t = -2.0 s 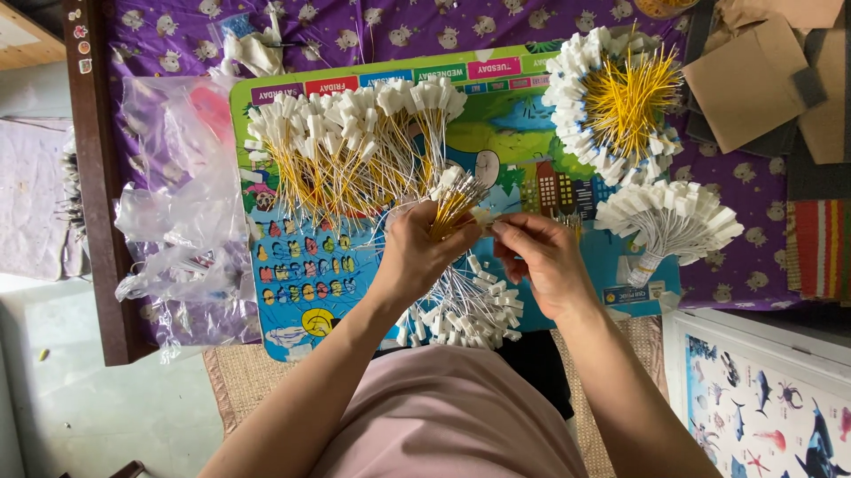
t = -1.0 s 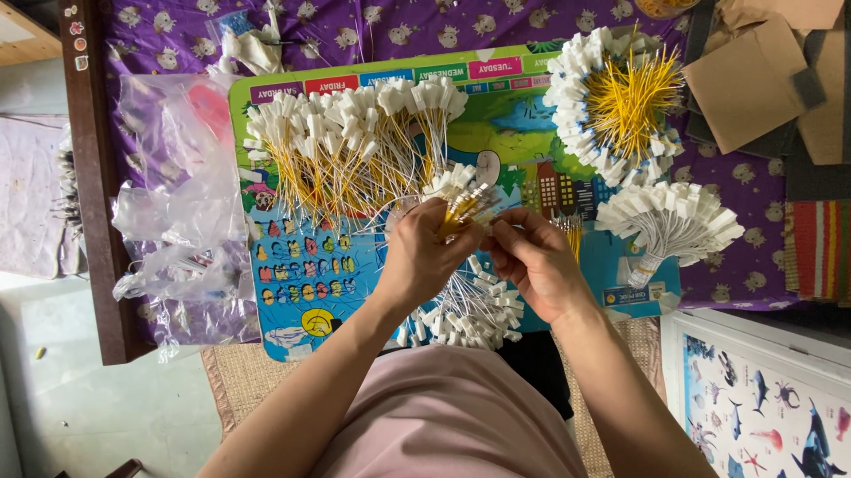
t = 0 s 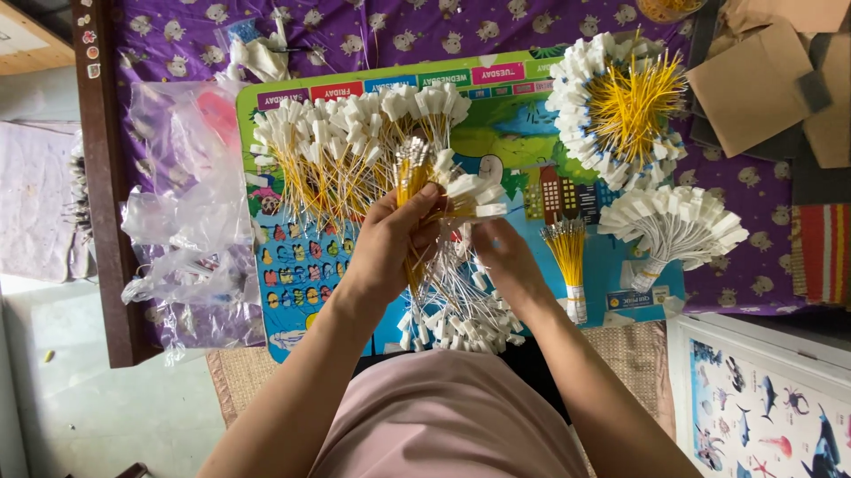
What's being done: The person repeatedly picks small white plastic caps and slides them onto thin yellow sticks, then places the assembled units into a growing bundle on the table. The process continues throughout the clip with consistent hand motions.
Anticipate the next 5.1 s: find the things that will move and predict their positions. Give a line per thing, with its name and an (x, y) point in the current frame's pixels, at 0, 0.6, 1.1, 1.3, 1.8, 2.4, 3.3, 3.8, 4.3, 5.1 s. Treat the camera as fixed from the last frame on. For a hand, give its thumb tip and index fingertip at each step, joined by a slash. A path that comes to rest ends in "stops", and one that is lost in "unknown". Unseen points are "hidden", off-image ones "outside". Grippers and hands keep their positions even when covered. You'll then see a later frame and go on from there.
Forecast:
bundle of yellow wires with metal tips: (412, 183) (424, 190) (456, 193) (465, 188) (405, 191) (323, 188) (363, 214) (376, 176) (458, 249) (363, 170)
bunch of white-capped yellow and white wires: (465, 199) (484, 204) (507, 202) (515, 197) (510, 202) (534, 211) (553, 194) (486, 239) (483, 218) (424, 137)
left hand: (431, 189)/(439, 200) (446, 206)/(455, 215) (480, 205)/(484, 226) (491, 192)/(500, 204) (431, 185)/(455, 190) (344, 176)/(357, 192) (382, 225)/(395, 246) (412, 172)/(452, 176) (471, 278)/(443, 277) (377, 173)/(382, 168)
right hand: (473, 218)/(464, 220) (465, 242)/(449, 218) (496, 218)/(450, 207) (503, 202)/(449, 157) (513, 178)/(482, 153) (532, 179)/(514, 194) (541, 177)/(530, 190) (467, 217)/(438, 206) (458, 214)/(430, 201) (439, 156)/(440, 152)

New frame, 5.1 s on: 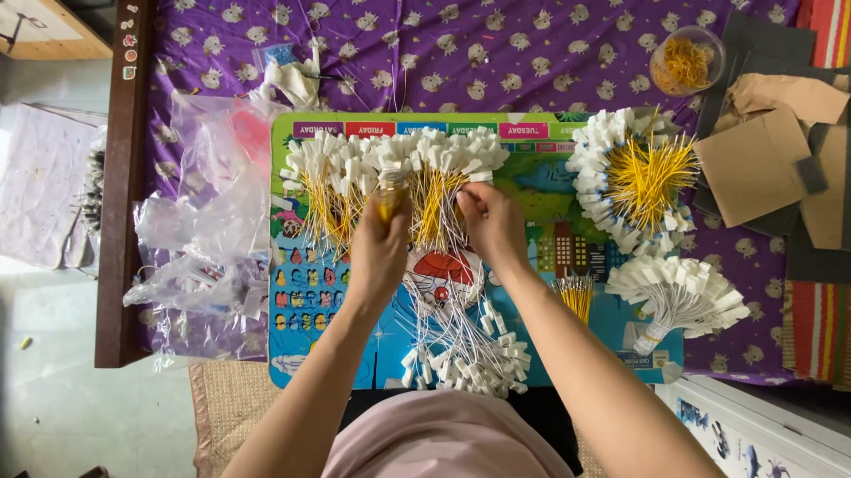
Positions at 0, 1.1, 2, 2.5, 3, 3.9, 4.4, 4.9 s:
bundle of yellow wires with metal tips: (387, 207) (349, 287) (417, 292) (428, 303) (442, 311) (428, 268) (448, 286) (452, 289)
left hand: (401, 212)/(404, 207) (365, 286)/(365, 284) (457, 315)/(448, 324) (441, 319)/(425, 332) (445, 321)/(428, 338) (455, 296)/(449, 297) (467, 305)/(442, 318) (468, 308)/(447, 317)
right hand: (459, 200)/(459, 196) (496, 323)/(500, 313) (488, 311)/(481, 292) (484, 310)/(493, 268) (467, 316)/(470, 278) (504, 303)/(499, 291) (504, 305)/(490, 289) (504, 302)/(489, 286)

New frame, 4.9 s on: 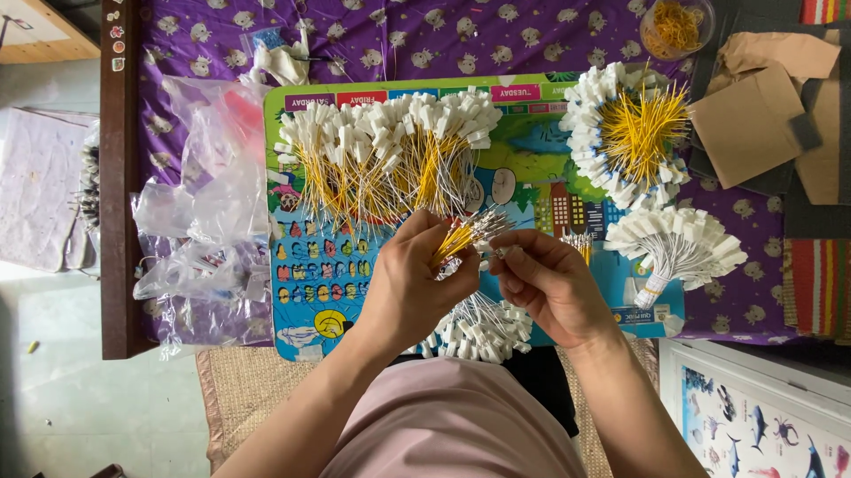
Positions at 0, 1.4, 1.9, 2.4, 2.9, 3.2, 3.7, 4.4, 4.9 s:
bundle of yellow wires with metal tips: (459, 239) (461, 236) (428, 226) (449, 238) (451, 239) (464, 245) (458, 235) stops
single white wire with cap: hidden hidden (480, 276) (479, 256) (500, 249) (503, 248) (501, 246) (493, 245) (490, 247)
left hand: (476, 256)/(456, 267) (475, 250)/(463, 258) (444, 245)/(433, 265) (461, 255)/(443, 273) (460, 258)/(447, 274) (468, 261)/(452, 277) (471, 256)/(450, 274) (465, 248)/(446, 269) (473, 248)/(445, 271)
right hand: (510, 254)/(495, 241) (501, 246)/(488, 249) (491, 280)/(490, 278) (500, 258)/(492, 253) (517, 229)/(502, 245) (519, 231)/(513, 245) (518, 229)/(507, 242) (514, 229)/(496, 240) (504, 234)/(491, 243)

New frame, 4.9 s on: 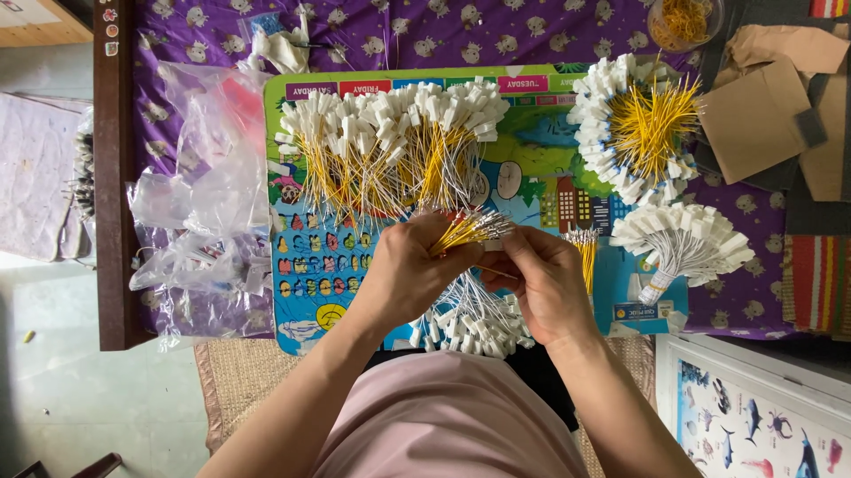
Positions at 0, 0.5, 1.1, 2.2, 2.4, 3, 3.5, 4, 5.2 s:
bundle of yellow wires with metal tips: (461, 232) (453, 211) (453, 218) (458, 233) (461, 235) (475, 246) stops
single white wire with cap: hidden hidden hidden (510, 299) (507, 292) (517, 263) (520, 262) (508, 260) hidden
left hand: (477, 246)/(449, 269) (474, 225)/(471, 234) (469, 232)/(467, 255) (482, 251)/(462, 266) (485, 259)/(467, 269) (496, 265)/(476, 278) (485, 257)/(461, 279) (484, 260)/(464, 285) (486, 260)/(464, 275)
right hand: (508, 231)/(495, 240) (498, 231)/(494, 226) (497, 247)/(490, 217) (519, 308)/(513, 294) (513, 294)/(517, 291) (533, 263)/(520, 254) (533, 266)/(522, 253) (515, 267)/(505, 252) (525, 316)/(523, 299)

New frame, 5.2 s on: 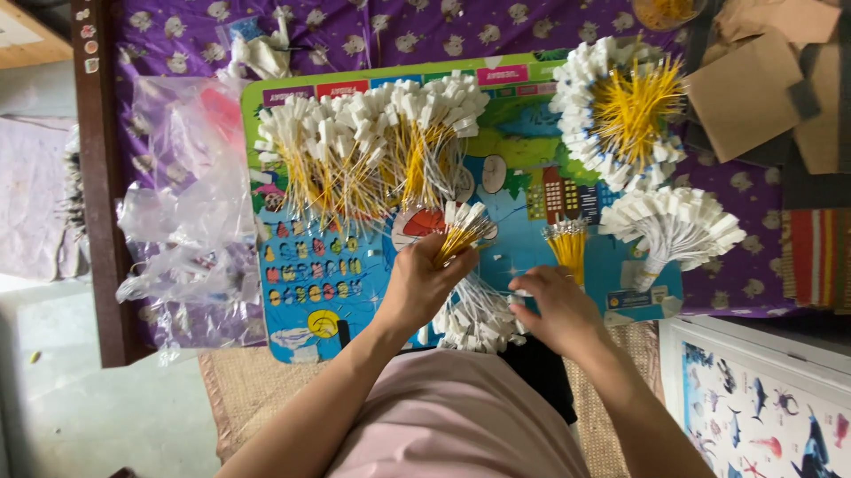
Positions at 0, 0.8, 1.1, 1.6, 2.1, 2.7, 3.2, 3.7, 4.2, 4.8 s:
bundle of yellow wires with metal tips: (459, 238) (475, 259) (466, 247) (471, 251) (470, 243) (468, 245) (465, 243) (480, 249) (485, 249) (465, 235)
left hand: (472, 257)/(452, 272) (485, 278)/(470, 285) (490, 269)/(471, 279) (486, 270)/(467, 280) (476, 261)/(468, 262) (487, 265)/(474, 268) (481, 269)/(472, 269) (488, 266)/(477, 269) (491, 265)/(482, 265) (477, 256)/(463, 266)
right hand: (519, 309)/(516, 292) (513, 264)/(508, 262) (511, 266)/(503, 255) (504, 270)/(494, 262) (531, 282)/(528, 267) (510, 282)/(512, 278) (521, 252)/(515, 260) (520, 251)/(511, 256) (506, 256)/(506, 265) (531, 316)/(529, 311)

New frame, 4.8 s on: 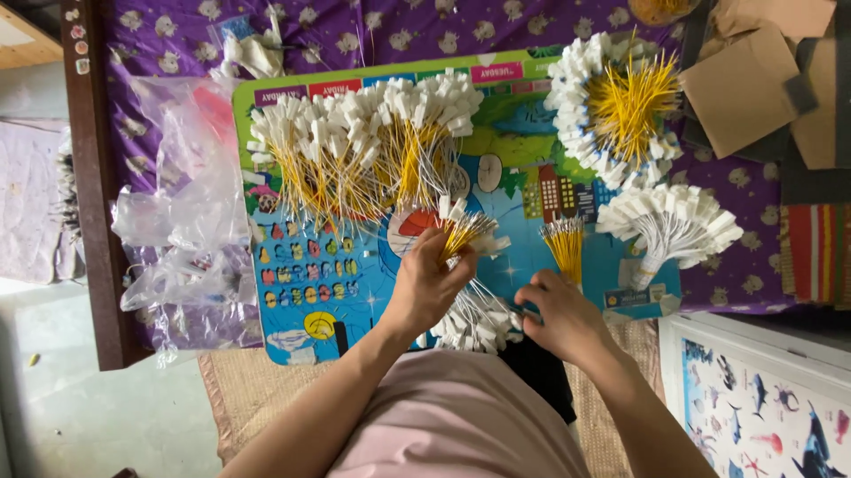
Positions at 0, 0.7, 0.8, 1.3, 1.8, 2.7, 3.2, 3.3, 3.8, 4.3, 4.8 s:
bundle of yellow wires with metal tips: (461, 235) (469, 245) (472, 249) (471, 248) (472, 249) (475, 250) (461, 236) (460, 235) (470, 247) (474, 251) (476, 254)
single white wire with cap: (519, 313) (518, 268) (519, 270) (517, 269) (512, 269) (496, 264) hidden hidden hidden hidden hidden
single white wire with cap: hidden hidden hidden hidden hidden hidden (514, 308) (507, 300) (497, 263) (513, 273) (501, 274)
left hand: (473, 256)/(460, 266) (484, 272)/(476, 271) (486, 276)/(476, 272) (485, 276)/(478, 276) (486, 276)/(479, 277) (485, 270)/(477, 272) (477, 262)/(465, 266) (473, 264)/(466, 268) (480, 276)/(474, 273) (488, 279)/(479, 274) (491, 279)/(482, 274)
right hand: (529, 315)/(527, 310) (520, 273)/(510, 256) (523, 277)/(514, 259) (515, 276)/(522, 250) (504, 278)/(514, 254) (494, 270)/(494, 259) (508, 310)/(507, 298) (507, 307)/(506, 293) (514, 266)/(504, 261) (515, 275)/(507, 262) (507, 279)/(498, 264)

